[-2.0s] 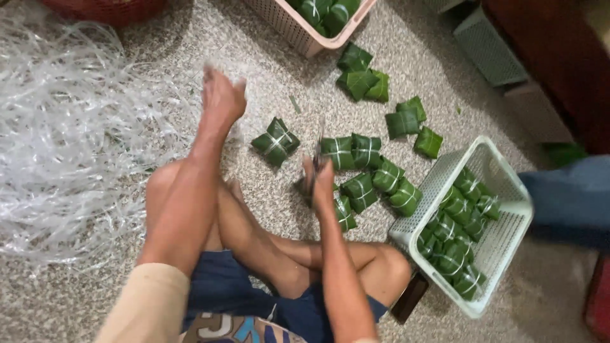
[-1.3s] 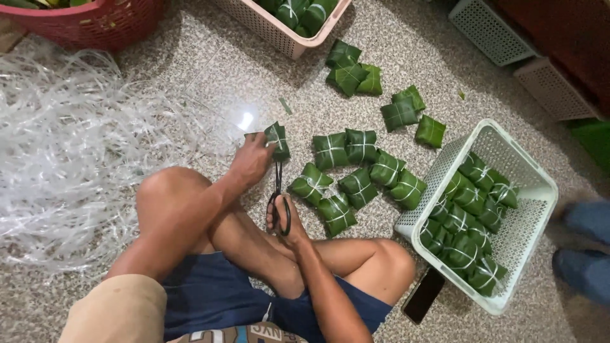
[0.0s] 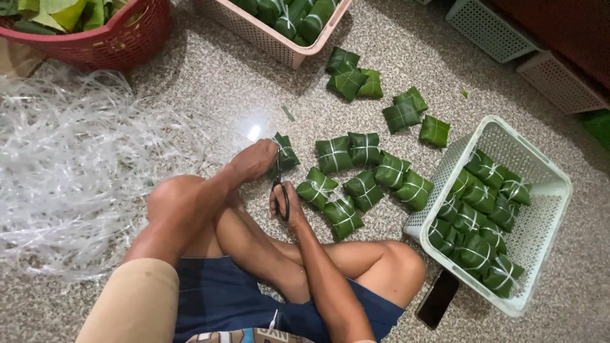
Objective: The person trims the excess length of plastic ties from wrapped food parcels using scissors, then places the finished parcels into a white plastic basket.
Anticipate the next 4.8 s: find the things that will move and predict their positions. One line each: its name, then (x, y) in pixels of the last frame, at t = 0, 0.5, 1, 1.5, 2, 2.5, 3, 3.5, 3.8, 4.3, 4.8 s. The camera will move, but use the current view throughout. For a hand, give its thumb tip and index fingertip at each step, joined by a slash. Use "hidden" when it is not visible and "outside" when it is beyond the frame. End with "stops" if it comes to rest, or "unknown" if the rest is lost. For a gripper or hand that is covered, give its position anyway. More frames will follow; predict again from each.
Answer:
black scissors: (279, 187) (277, 184) (289, 205) (298, 197) (293, 191) (284, 182) (280, 170) (307, 202) (303, 203) (295, 201) (287, 202)
dark green tied leaf parcel: (281, 154) (281, 154) (276, 162) (286, 139) (288, 141) (289, 144) (284, 149) (276, 153) stops
left hand: (272, 159)/(268, 152) (272, 161)/(267, 157) (277, 164)/(271, 138) (267, 172)/(271, 152) (284, 141)/(286, 130) (285, 143)/(280, 134) (277, 146)/(272, 140) (274, 169)/(263, 143) (276, 165)/(264, 144) (274, 158)/(269, 147) (273, 145)/(269, 145)
right hand: (277, 182)/(274, 194) (269, 181)/(278, 188) (300, 204)/(274, 212) (312, 193)/(282, 206) (303, 184)/(277, 200) (294, 173)/(268, 192) (290, 161)/(273, 182) (324, 197)/(297, 214) (318, 197)/(292, 215) (304, 197)/(286, 214) (293, 195)/(279, 214)

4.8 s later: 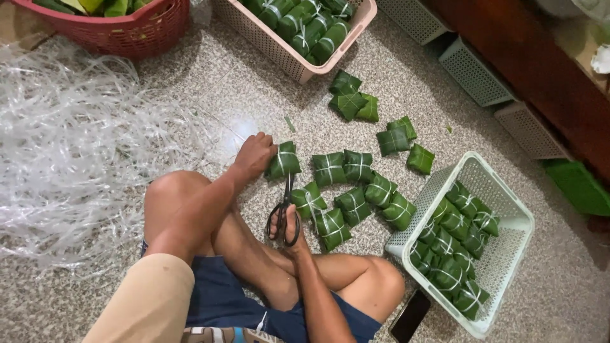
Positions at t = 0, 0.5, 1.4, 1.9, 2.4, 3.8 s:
black scissors: (285, 209) (280, 199) (274, 184) (282, 231) (267, 217) (267, 217)
dark green tied leaf parcel: (282, 161) (281, 160) (284, 167) (282, 171) (282, 168) (357, 162)
left hand: (276, 152)/(272, 151) (273, 153)/(268, 154) (275, 164)/(270, 160) (286, 165)/(268, 161) (271, 180)/(279, 160) (248, 152)/(245, 131)
right hand: (294, 203)/(277, 220) (291, 191)/(274, 209) (290, 170)/(265, 188) (274, 241)/(290, 229) (275, 219)/(283, 204) (328, 179)/(366, 163)

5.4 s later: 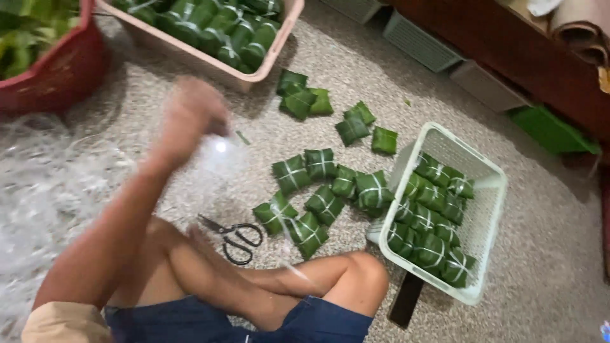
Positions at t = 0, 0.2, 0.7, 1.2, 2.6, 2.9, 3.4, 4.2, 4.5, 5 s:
medium green square leaf parcel: (297, 103) (297, 103) (291, 103) (260, 149) (247, 147) (247, 147) (246, 147) (204, 226) (208, 266) (214, 282)
light green square leaf parcel: (319, 101) (319, 101) (319, 101) (319, 101) (263, 170) (258, 143) (255, 142) (239, 217) (232, 261) (240, 274)
translucent white plastic tie: (284, 233) (340, 225) (326, 212) (312, 221) (271, 192) (289, 142) (276, 139) (253, 244) (273, 228) (283, 212)
left hand: (221, 112)/(226, 114) (340, 227)/(343, 227) (304, 120)/(271, 92) (255, 171)/(258, 134) (251, 163)/(244, 164) (255, 134)/(240, 133) (259, 134)/(246, 149) (241, 221)/(234, 198) (233, 263)/(237, 225) (227, 275)/(248, 236)
right hand: (437, 334)/(437, 311) (377, 294)/(391, 265) (330, 217)/(318, 218) (318, 223)/(305, 227) (266, 174)/(272, 172) (275, 138)/(285, 140) (253, 142)/(268, 144) (254, 235)/(253, 226) (277, 228)/(269, 237) (301, 206)/(301, 205)

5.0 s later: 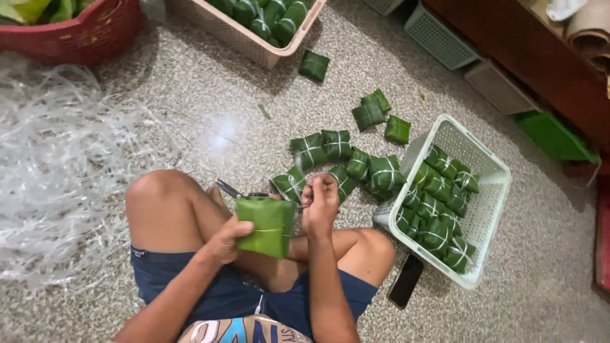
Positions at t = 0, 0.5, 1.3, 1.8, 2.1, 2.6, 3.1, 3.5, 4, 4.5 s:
medium green square leaf parcel: (265, 208) (259, 192) (276, 205) (256, 164) (271, 199) (250, 175) (254, 145) (241, 121) (230, 118) (233, 111)
light green square leaf parcel: (264, 228) (262, 211) (277, 226) (269, 180) (280, 219) (260, 164) (260, 169) (243, 145) (234, 147) (240, 141)
translucent white plastic tie: (302, 181) (289, 197) (284, 197) (272, 213) (287, 210) (258, 163) (247, 164) (231, 133) (224, 132) (226, 128)
left hand: (252, 227)/(269, 198) (259, 209)/(263, 182) (277, 232)/(279, 205) (269, 188)/(262, 154) (278, 237)/(281, 185) (261, 161)/(255, 143) (249, 132)/(250, 144) (238, 119)/(232, 125) (224, 109)/(224, 118) (210, 111)/(216, 117)
right hand: (319, 177)/(319, 176) (291, 202)/(293, 190) (286, 213)/(283, 220) (281, 243)/(274, 235) (290, 196)/(295, 193) (270, 193)/(267, 189) (256, 192)/(271, 162) (242, 157)/(255, 141) (232, 159)/(246, 137) (232, 156)/(248, 141)

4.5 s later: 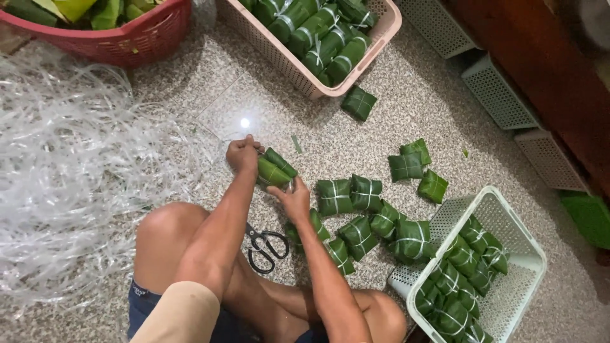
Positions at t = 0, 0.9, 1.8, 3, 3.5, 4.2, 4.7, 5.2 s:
medium green square leaf parcel: (280, 163) (260, 143) (293, 182) (293, 193) stops
light green square leaf parcel: (272, 171) (257, 157) (291, 174) (294, 184) stops
translucent white plastic tie: (261, 158) (258, 152) (294, 182) (300, 185) (301, 184) (293, 180) (302, 182) (301, 177)
left hand: (248, 137)/(253, 144) (230, 120)/(228, 126) (300, 181)/(299, 180) (301, 187)/(299, 182) (303, 180)/(302, 183) (286, 174)/(283, 173) (296, 179)/(293, 176) (302, 185)/(301, 183)
right hand: (263, 192)/(280, 176) (276, 168)/(280, 164) (292, 190)/(300, 201) (305, 191)/(304, 191) (302, 184)/(296, 177) (314, 185)/(306, 194) (313, 185)/(310, 182) (307, 181)/(306, 166)

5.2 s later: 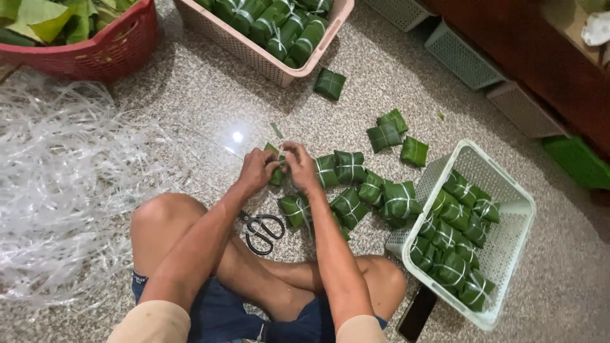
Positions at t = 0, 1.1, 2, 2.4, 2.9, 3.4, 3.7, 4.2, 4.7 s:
black scissors: (257, 228) (257, 228) (257, 228) (257, 228) (253, 229) (284, 232) (294, 282) (293, 205) (286, 202)
left hand: (283, 166)/(282, 164) (276, 167)/(275, 157) (277, 172)/(275, 172) (272, 171)/(266, 171) (269, 162)/(269, 157) (272, 170)/(269, 159) (269, 173)/(269, 161) (276, 175)/(272, 162) (276, 175)/(273, 162)
right hand: (284, 159)/(282, 145) (279, 164)/(281, 163) (281, 168)/(279, 167) (285, 170)/(286, 169) (261, 246)/(269, 230) (274, 248)/(280, 234) (305, 301)/(319, 280) (295, 200)/(288, 213) (282, 197)/(283, 209)

